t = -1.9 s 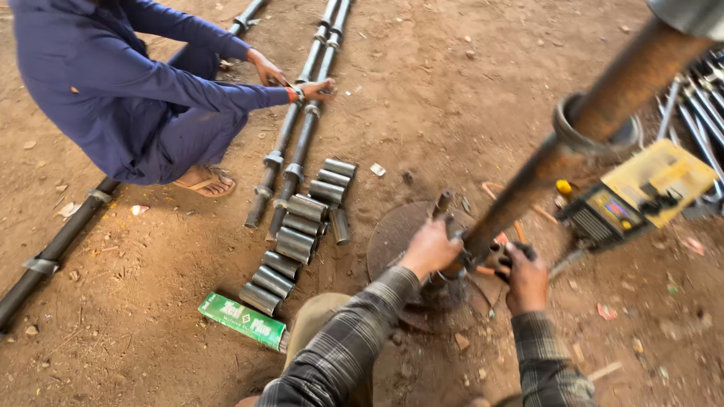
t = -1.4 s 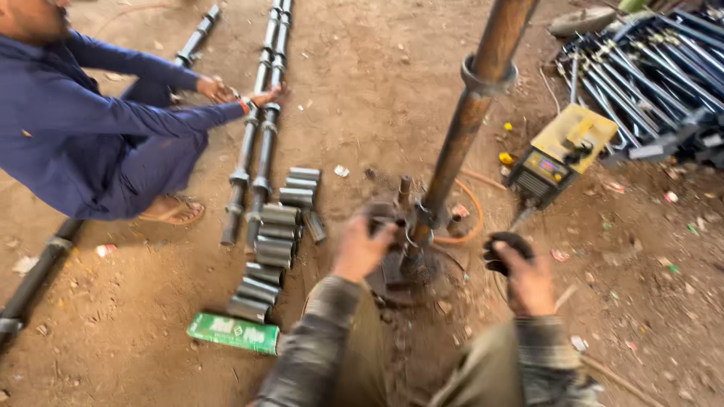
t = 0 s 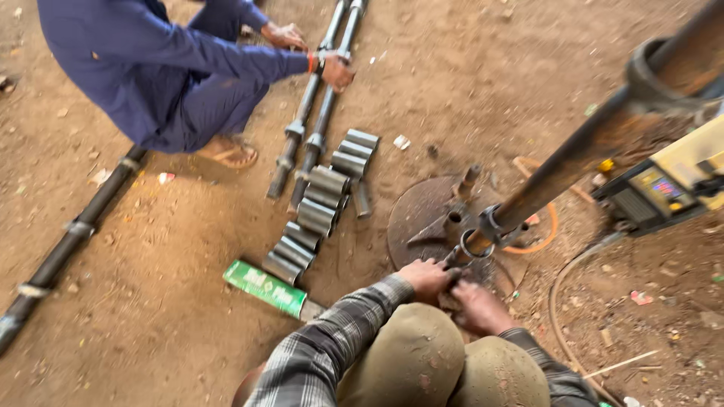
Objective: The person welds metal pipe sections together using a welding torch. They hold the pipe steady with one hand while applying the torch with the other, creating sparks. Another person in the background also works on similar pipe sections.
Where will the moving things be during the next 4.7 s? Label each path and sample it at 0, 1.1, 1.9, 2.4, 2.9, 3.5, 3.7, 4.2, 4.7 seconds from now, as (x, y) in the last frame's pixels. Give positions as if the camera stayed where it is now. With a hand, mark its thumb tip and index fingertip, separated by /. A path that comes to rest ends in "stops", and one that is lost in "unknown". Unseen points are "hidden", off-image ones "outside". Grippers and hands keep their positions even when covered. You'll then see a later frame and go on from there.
left hand: (444, 310)/(464, 272) (458, 298)/(461, 281) (459, 313)/(460, 295) (467, 298)/(473, 284) (460, 289)/(469, 285) (470, 297)/(486, 291) (470, 293)/(489, 289) (461, 293)/(480, 285) (463, 298)/(480, 289)
right hand: (450, 312)/(446, 287) (462, 313)/(460, 306) (457, 324)/(447, 310) (465, 326)/(452, 306) (475, 297)/(475, 249) (491, 285)/(482, 258) (488, 286)/(482, 260) (477, 280)/(473, 263) (472, 281)/(472, 259)

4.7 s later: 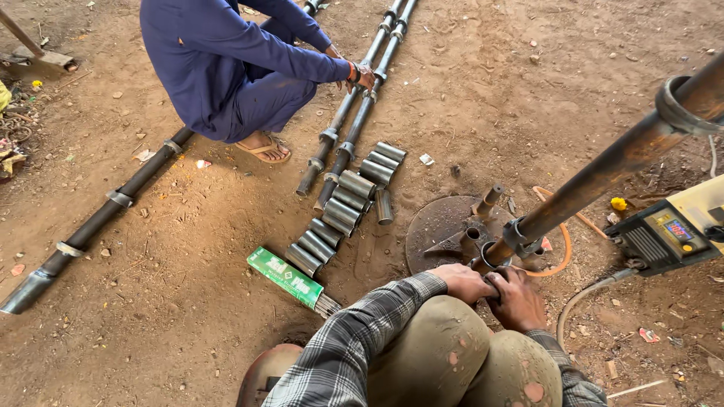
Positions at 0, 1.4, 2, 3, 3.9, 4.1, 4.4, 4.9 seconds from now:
long rusty steel pipe with collars: (622, 158) (622, 158) (587, 203) (568, 228) (597, 208) (583, 218) (571, 230) (568, 229)
left hand: (477, 307)/(495, 301) (505, 198)/(493, 180) (527, 253)/(516, 225) (543, 270)/(522, 237) (540, 267)/(519, 227) (544, 267)/(522, 228) (550, 271)/(528, 240) (556, 271)/(533, 241)
right hand: (486, 293)/(488, 272) (658, 264)/(705, 261) (531, 280)/(554, 262) (530, 279)/(542, 261) (530, 279)/(541, 253) (533, 280)/(548, 256) (539, 283)/(547, 258) (537, 273)/(546, 253)

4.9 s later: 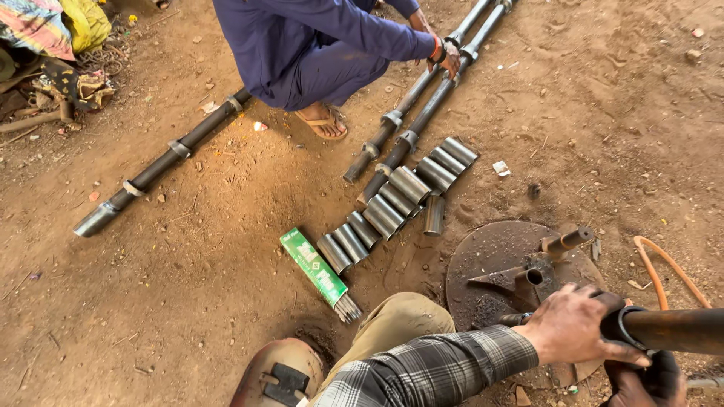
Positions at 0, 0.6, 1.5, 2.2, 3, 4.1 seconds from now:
long rusty steel pipe with collars: (682, 330) (681, 331) (688, 331) (696, 331) (705, 329) (715, 323)
left hand: (641, 369)/(617, 312) (636, 362)/(630, 303) (636, 359)/(636, 298) (639, 363)/(631, 306) (640, 363)/(628, 300) (637, 355)/(623, 302)
right hand: (609, 355)/(631, 333) (619, 351)/(635, 334) (623, 354)/(638, 333) (633, 358)/(648, 346) (628, 352)/(646, 337) (626, 357)/(650, 321)

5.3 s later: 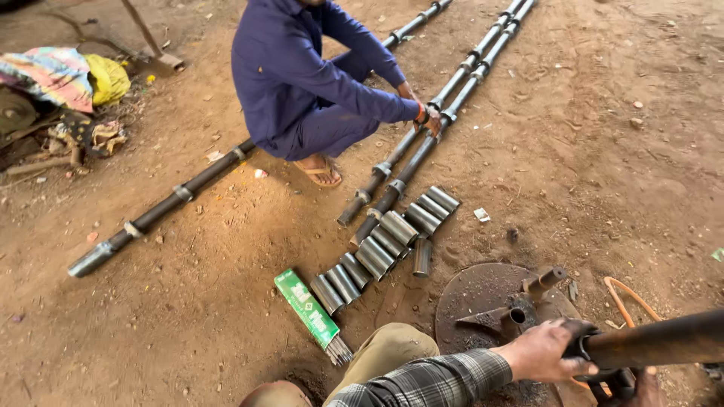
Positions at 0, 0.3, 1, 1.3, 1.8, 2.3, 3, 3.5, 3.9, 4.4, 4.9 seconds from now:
long rusty steel pipe with collars: (667, 341) (662, 342) (655, 352) (659, 347) (681, 338) (684, 340) (681, 346) (670, 353) stops
left hand: (596, 374)/(595, 336) (593, 389)/(580, 321) (597, 397)/(586, 337) (594, 396)/(582, 334) (593, 393)/(578, 325) (595, 395)/(575, 331) (595, 396)/(571, 339) (592, 403)/(579, 335) (604, 406)/(591, 333) (608, 406)/(592, 332) (594, 398)/(588, 332)
right hand: (616, 364)/(623, 338) (618, 360)/(620, 341) (621, 353)/(614, 338) (639, 368)/(613, 351) (639, 364)/(613, 349) (638, 366)/(613, 350) (639, 365)/(612, 341) (649, 374)/(618, 349) (660, 377)/(620, 351) (656, 370)/(619, 348) (651, 369)/(621, 353)

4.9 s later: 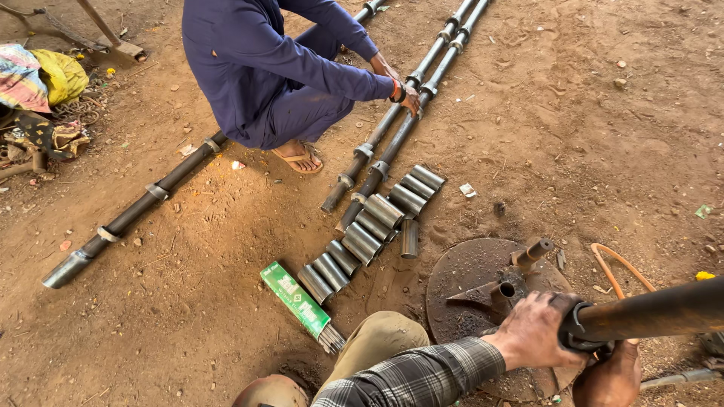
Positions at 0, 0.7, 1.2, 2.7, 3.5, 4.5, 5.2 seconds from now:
long rusty steel pipe with collars: (658, 313) (663, 311) (661, 312) (657, 315) (661, 313) (670, 300) outside
left hand: (584, 366)/(577, 301) (585, 366)/(575, 299) (581, 366)/(572, 303) (571, 365)/(570, 303) (571, 362)/(570, 301) (561, 354)/(550, 310) (563, 358)/(556, 304)
right hand: (639, 333)/(610, 318) (639, 335)/(615, 316) (640, 333)/(615, 319) (611, 332)/(601, 322) (611, 331)/(602, 326) (600, 328)/(594, 319) (602, 333)/(594, 320)

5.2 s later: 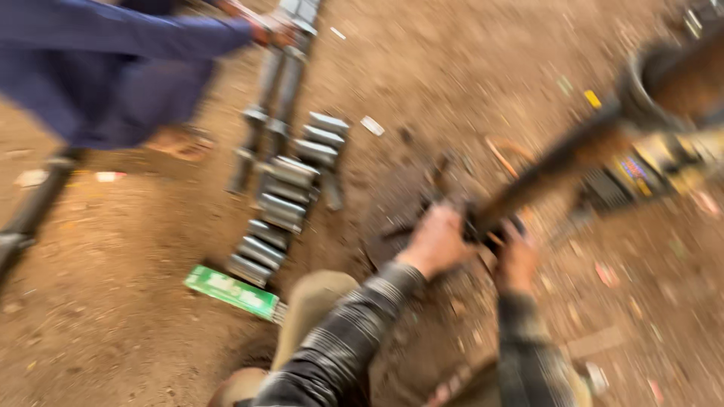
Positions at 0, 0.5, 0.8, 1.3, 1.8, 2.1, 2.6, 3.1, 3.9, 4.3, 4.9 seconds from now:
long rusty steel pipe with collars: (583, 141) (529, 168) (507, 168) (492, 156) (477, 154) (463, 154) (437, 131) (451, 147) (568, 104) (554, 107) (561, 151)
left hand: (481, 251)/(465, 208) (469, 251)/(461, 201) (463, 254)/(456, 207) (463, 250)/(454, 204) (464, 253)/(454, 203) (465, 253)/(450, 198) (454, 241)/(444, 204) (450, 248)/(435, 212) (449, 214)/(426, 170) (445, 235)/(434, 195) (465, 245)/(457, 205)
right hand: (507, 218)/(499, 209) (495, 226)/(489, 215) (485, 228)/(479, 217) (484, 229)/(479, 214) (480, 230)/(479, 215) (486, 228)/(485, 204) (472, 208)/(460, 198) (466, 209)/(455, 208) (506, 212)/(499, 208) (492, 242)/(495, 229) (469, 236)/(475, 224)

